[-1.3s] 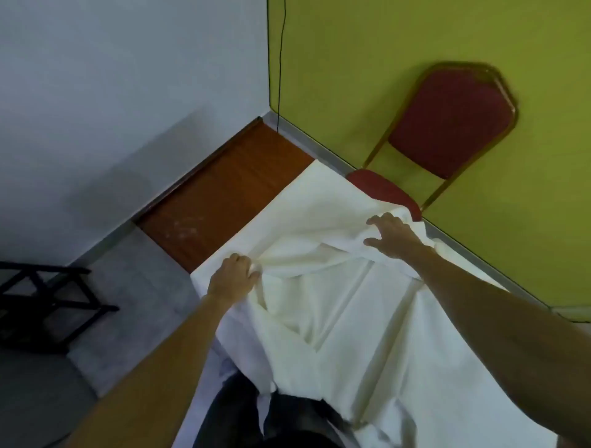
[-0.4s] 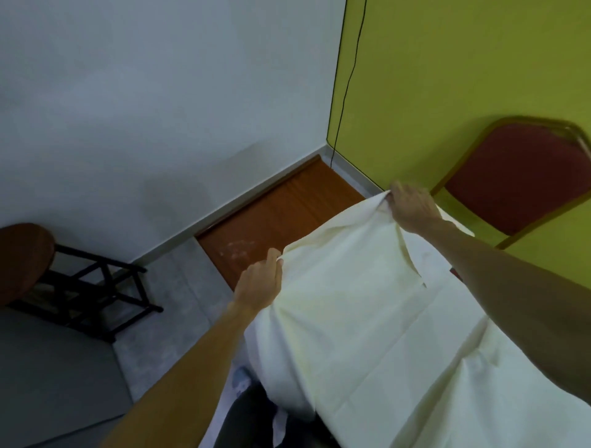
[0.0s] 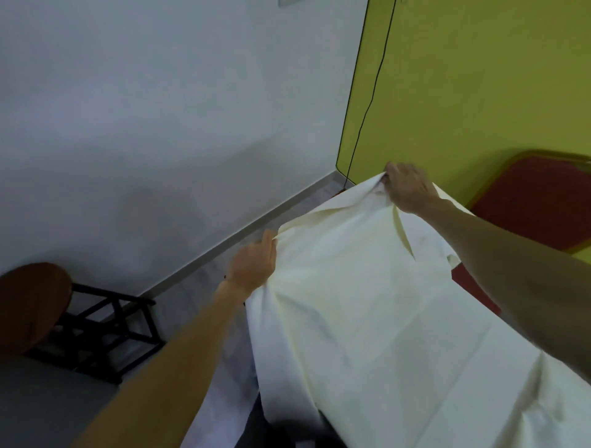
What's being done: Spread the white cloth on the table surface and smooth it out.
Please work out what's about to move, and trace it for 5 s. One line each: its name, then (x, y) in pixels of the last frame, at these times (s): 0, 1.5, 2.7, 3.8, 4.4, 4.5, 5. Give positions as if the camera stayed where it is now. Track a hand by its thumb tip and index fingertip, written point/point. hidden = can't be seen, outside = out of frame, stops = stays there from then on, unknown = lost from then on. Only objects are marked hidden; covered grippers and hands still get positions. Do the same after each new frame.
white cloth: (392, 337) (341, 306) (349, 308) (357, 284) (348, 286) (349, 287) (352, 297)
left hand: (273, 239)/(269, 239) (258, 260)/(256, 242) (256, 263)/(254, 252) (251, 249)/(249, 255) (247, 249)/(240, 247) (254, 255)/(247, 252) (248, 254)/(246, 260)
right hand: (389, 175)/(392, 177) (335, 214)/(362, 185) (329, 214)/(339, 204) (339, 189)/(341, 194) (318, 181)/(331, 183) (324, 184)/(338, 185) (344, 187)/(348, 199)

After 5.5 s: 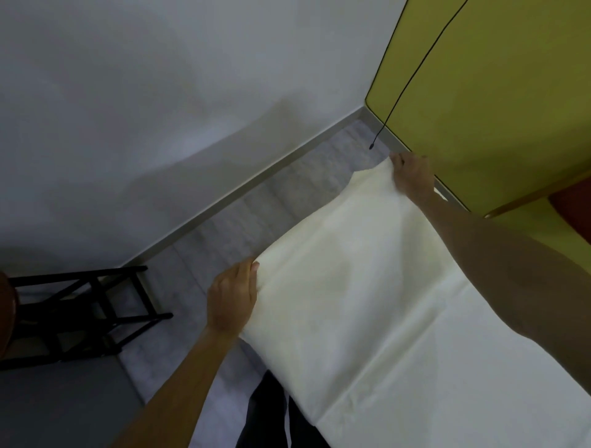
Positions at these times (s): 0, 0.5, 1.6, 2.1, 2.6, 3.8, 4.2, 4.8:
white cloth: (406, 333) (423, 344) (431, 358) (480, 443) outside outside outside outside
left hand: (253, 266)/(248, 266) (268, 293)/(263, 289) (286, 298)/(271, 279) (334, 333)/(310, 292) outside/(416, 377) outside outside outside
right hand: (398, 155)/(395, 161) (424, 182)/(422, 196) (437, 185)/(438, 198) (479, 280)/(491, 279) outside outside outside outside

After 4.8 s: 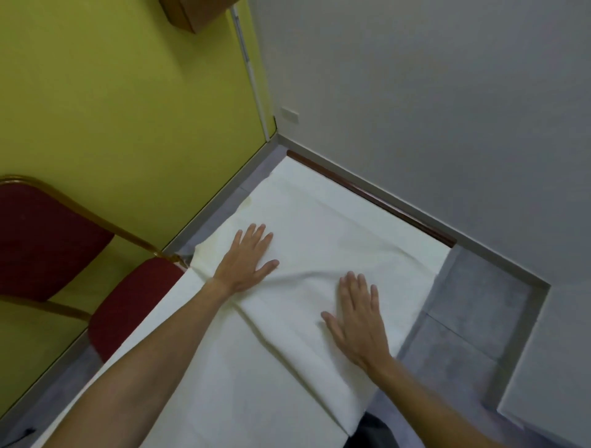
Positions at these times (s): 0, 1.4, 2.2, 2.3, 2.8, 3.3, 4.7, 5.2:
white cloth: (263, 328) (292, 299) (315, 273) (320, 260) (331, 254) (321, 267) (323, 259) (315, 276)
left hand: (275, 260)/(268, 233) (292, 223)/(286, 200) (306, 159)/(303, 151) (313, 138)/(310, 132) (335, 144)/(331, 141) (333, 166)/(326, 169) (295, 146)/(292, 156) (298, 160)/(284, 151)
right hand: (327, 312)/(346, 282) (387, 274)/(393, 256) (431, 210)/(431, 199) (443, 192)/(440, 184) (448, 182)/(451, 180) (414, 211)/(411, 215) (409, 198)/(396, 207) (385, 207)/(390, 198)

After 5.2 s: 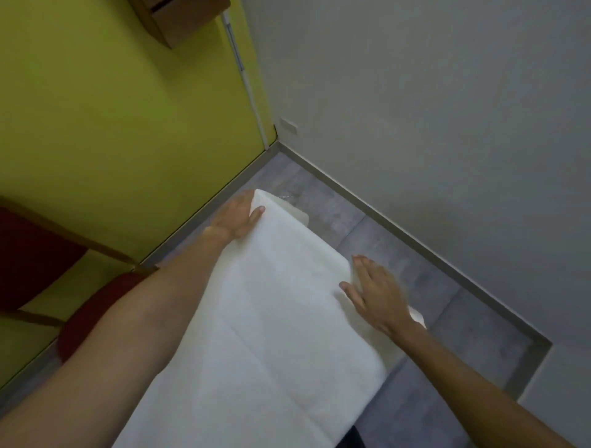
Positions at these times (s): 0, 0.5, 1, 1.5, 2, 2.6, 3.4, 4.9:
white cloth: (263, 342) (240, 390) stops
left hand: (260, 207)/(250, 193) (182, 346)/(164, 324) outside outside outside outside outside outside
right hand: (344, 282)/(356, 264) (212, 362)/(224, 338) (147, 422)/(151, 377) outside outside outside outside outside

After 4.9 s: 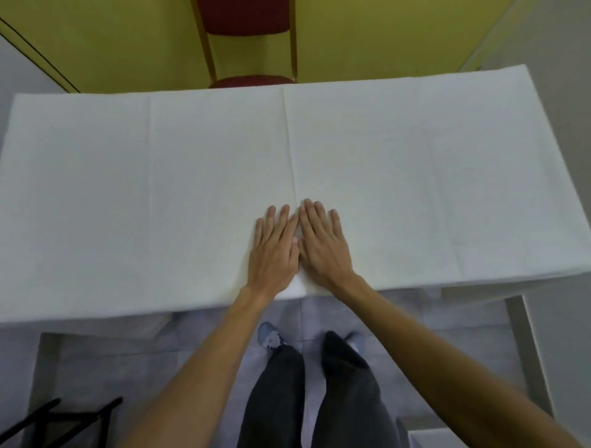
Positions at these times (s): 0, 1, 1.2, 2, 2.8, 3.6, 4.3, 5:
left hand: (293, 238)/(291, 216) (403, 221)/(393, 197) (404, 223)/(390, 199) (406, 176)/(391, 158) (389, 135)/(372, 109) (387, 130)/(371, 108) (385, 132)/(368, 111) (451, 201)/(417, 188)
right hand: (300, 238)/(305, 214) (417, 221)/(416, 197) (418, 227)/(419, 203) (414, 172)/(409, 155) (384, 120)/(387, 101) (384, 90)/(389, 70) (471, 83)/(480, 75) (520, 193)/(513, 170)

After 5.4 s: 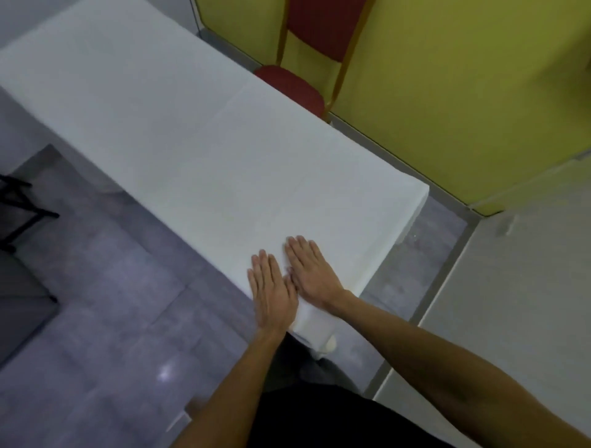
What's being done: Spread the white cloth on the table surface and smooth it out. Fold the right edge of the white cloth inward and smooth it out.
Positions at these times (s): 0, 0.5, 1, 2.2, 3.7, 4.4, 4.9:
white cloth: (212, 157) (212, 157) (212, 157) (322, 164) (340, 192) (337, 195) (324, 199)
left hand: (284, 278)/(269, 260) (289, 274)/(266, 256) (290, 277)/(258, 272) (429, 194)/(417, 180) (422, 198)/(415, 188) (428, 196)/(426, 194) (424, 195)/(414, 163)
right hand: (291, 266)/(293, 247) (334, 220)/(331, 192) (377, 174)/(372, 150) (426, 193)/(416, 185) (429, 208)/(423, 204) (418, 239)/(412, 223) (387, 218)/(377, 218)

